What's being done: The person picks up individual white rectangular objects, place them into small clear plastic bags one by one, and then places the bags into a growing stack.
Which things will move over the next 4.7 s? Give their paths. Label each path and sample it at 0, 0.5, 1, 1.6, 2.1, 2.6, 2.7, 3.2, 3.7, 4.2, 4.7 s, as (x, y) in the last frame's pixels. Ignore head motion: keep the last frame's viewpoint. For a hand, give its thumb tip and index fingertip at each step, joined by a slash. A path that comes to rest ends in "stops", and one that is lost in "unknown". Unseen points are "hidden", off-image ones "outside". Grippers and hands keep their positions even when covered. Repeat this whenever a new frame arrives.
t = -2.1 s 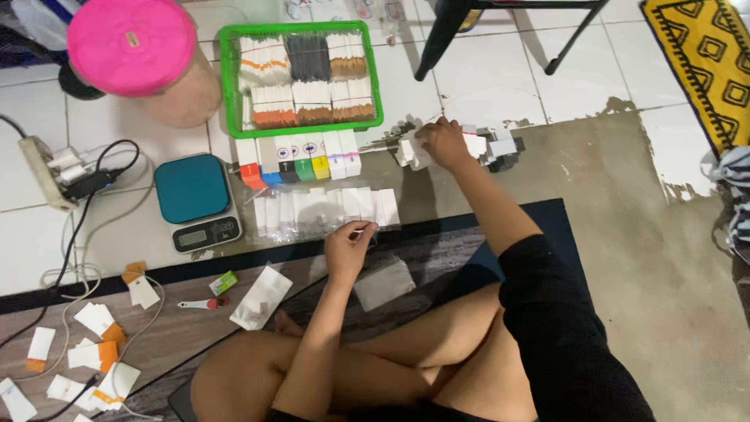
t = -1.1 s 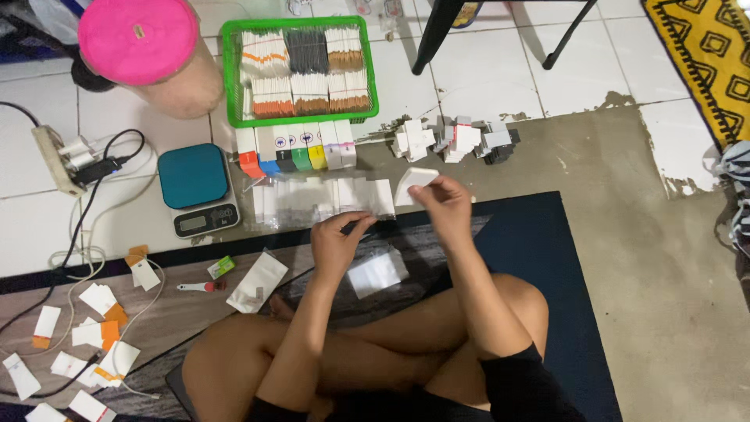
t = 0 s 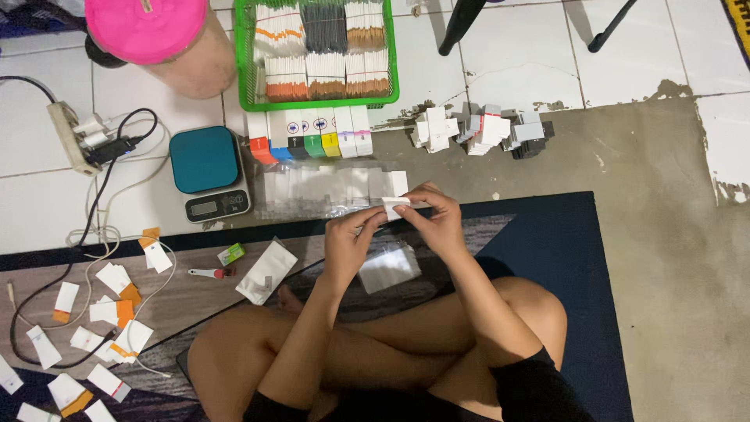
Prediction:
white rectangular card packet: (396, 207) (394, 204) (389, 217) (370, 228) (380, 217) (422, 190) (425, 189) (404, 191) (400, 184) stops
small clear plastic bag: (377, 227) (382, 229) (385, 228) (370, 226) (379, 210) (420, 185) (423, 187) (403, 195) (401, 186) stops
small clear plastic bag: hidden hidden hidden hidden hidden hidden hidden (382, 253) (381, 241) (382, 205) (383, 209)
left hand: (381, 212)/(385, 207) (388, 218)/(386, 209) (383, 217)/(383, 211) (360, 201)/(359, 194) (377, 208)/(376, 207) (359, 205)/(354, 196) (359, 206)/(356, 197) (368, 256)/(365, 255) (375, 233)/(376, 231) (363, 205)/(367, 225) (366, 204)/(370, 207)
right hand: (397, 207)/(400, 202) (389, 207)/(394, 205) (400, 201)/(400, 194) (377, 220)/(375, 212) (385, 209)/(381, 207) (418, 187)/(422, 182) (421, 187)/(427, 179) (413, 196)/(419, 182) (387, 229)/(385, 219) (398, 195)/(396, 200) (398, 198)/(398, 202)

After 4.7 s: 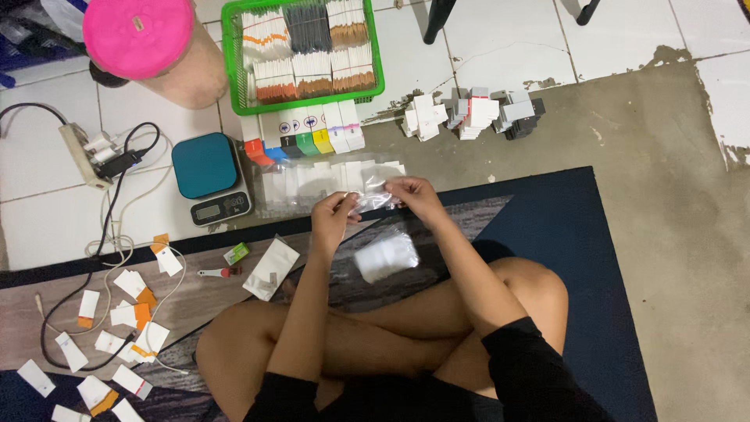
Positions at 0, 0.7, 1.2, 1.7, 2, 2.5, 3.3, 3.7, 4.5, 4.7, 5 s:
white rectangular card packet: hidden hidden (423, 114) (419, 110) (417, 150) (379, 189) (385, 192) (372, 212) (371, 197) (372, 198) (383, 193)
small clear plastic bag: (373, 199) (377, 199) (361, 204) (352, 207) (361, 216) (373, 216) (377, 206) (370, 214) (368, 190) (369, 190) (380, 187)
left hand: (355, 195)/(360, 198) (354, 193)/(359, 192) (367, 193)/(365, 193) (366, 194)/(364, 192) (371, 196)/(367, 195) (380, 205)/(376, 200) (380, 205)/(379, 200) (368, 200)/(368, 195) (363, 195)/(366, 196) stops
right hand: (386, 186)/(386, 191) (380, 184)/(381, 181) (419, 124)/(434, 117) (420, 121)/(429, 116) (405, 156)/(416, 160) (383, 194)/(388, 191) (394, 176)/(395, 168) (382, 194)/(379, 194) (381, 195)/(379, 191) (378, 196)/(375, 194) (385, 189)/(384, 187)

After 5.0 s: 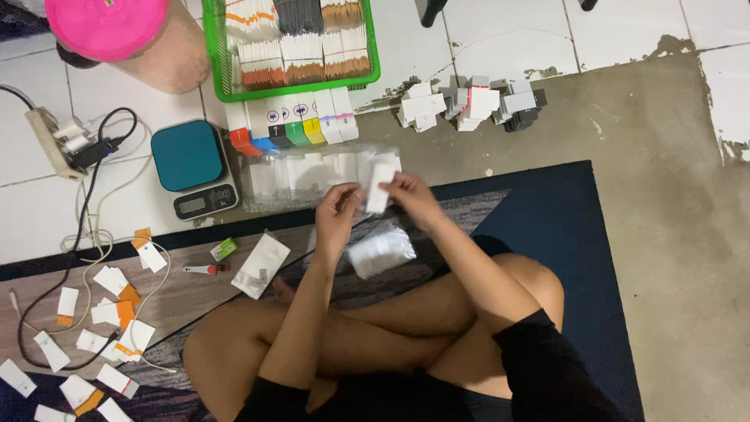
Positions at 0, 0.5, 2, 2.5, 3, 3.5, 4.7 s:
white rectangular card packet: (380, 188) (403, 176) (403, 166) stops
small clear plastic bag: (377, 182) (402, 179) (402, 168) stops
white rectangular card packet: hidden hidden hidden hidden hidden (418, 109) (406, 236)
small clear plastic bag: hidden (385, 244) (376, 190) (374, 195) (374, 190) (354, 202) (371, 269)
left hand: (358, 191)/(358, 188) (379, 255)/(365, 237) (356, 194)/(359, 198) (353, 191)/(358, 200) (348, 187)/(354, 186) (355, 190)/(349, 190) (379, 257)/(372, 256)
right hand: (382, 183)/(381, 180) (409, 179)/(416, 163) (393, 173)/(391, 175) (382, 183)/(384, 186) (379, 179)/(377, 173) (424, 113)/(420, 97) (388, 239)/(396, 233)

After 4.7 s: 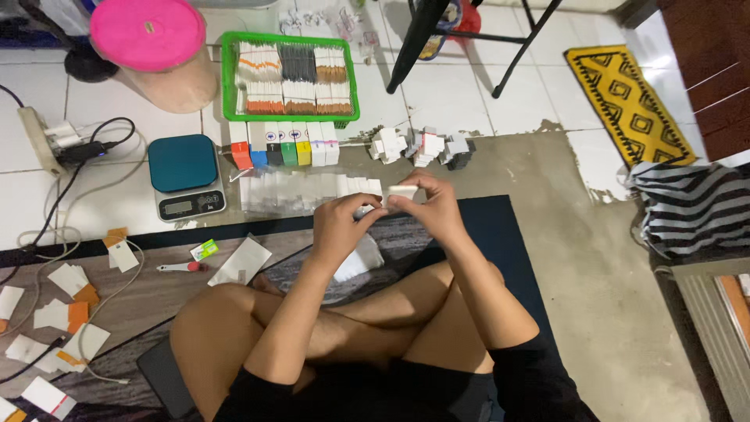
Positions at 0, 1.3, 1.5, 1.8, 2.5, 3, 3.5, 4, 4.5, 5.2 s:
white rectangular card packet: (402, 193) (351, 242) (357, 228) (373, 210) (386, 185) stops
small clear plastic bag: (377, 216) (350, 239) (357, 225) (370, 209) (385, 189) stops
small clear plastic bag: hidden hidden hidden hidden (356, 244) (345, 231) (360, 222) (362, 215) (359, 215) (358, 209)
left hand: (382, 209)/(378, 208) (359, 222)/(356, 214) (354, 214)/(345, 200) (361, 217)/(351, 192) (346, 252)/(333, 240) (337, 243)/(331, 241) (347, 230)/(338, 222) (346, 209)/(346, 208) (347, 204)/(346, 206) (349, 198)/(348, 200)
right hand: (388, 199)/(394, 192) (369, 235)/(363, 227) (363, 240)/(371, 212) (376, 215)/(377, 209) (391, 192)/(397, 185) (387, 205)/(389, 198) (375, 216)/(374, 213) (378, 206)/(376, 207) (369, 207)/(368, 207) (390, 147)/(401, 142)

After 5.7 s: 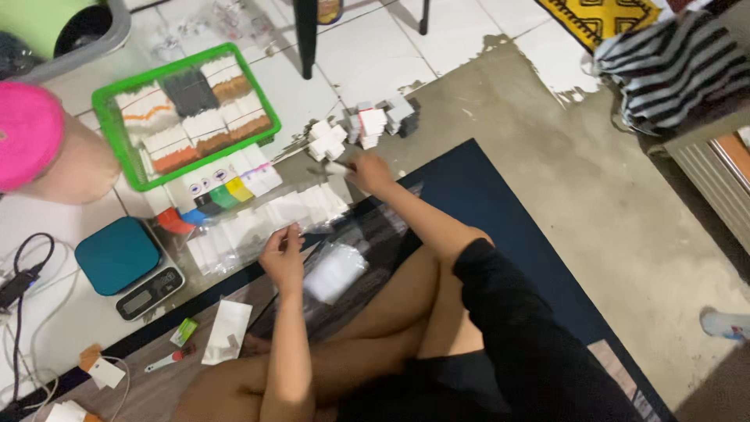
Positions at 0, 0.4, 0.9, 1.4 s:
white rectangular card packet: (339, 170) (460, 195) (477, 211) (469, 203)
small clear plastic bag: (307, 238) (319, 247) (325, 276) (334, 291)
left hand: (295, 226)/(296, 227) (304, 244)/(303, 247) (314, 272)/(312, 273) (320, 297)/(315, 297)
right hand: (351, 174)/(349, 165) (468, 202)/(468, 195) (488, 221)/(489, 218) (480, 212)/(479, 210)

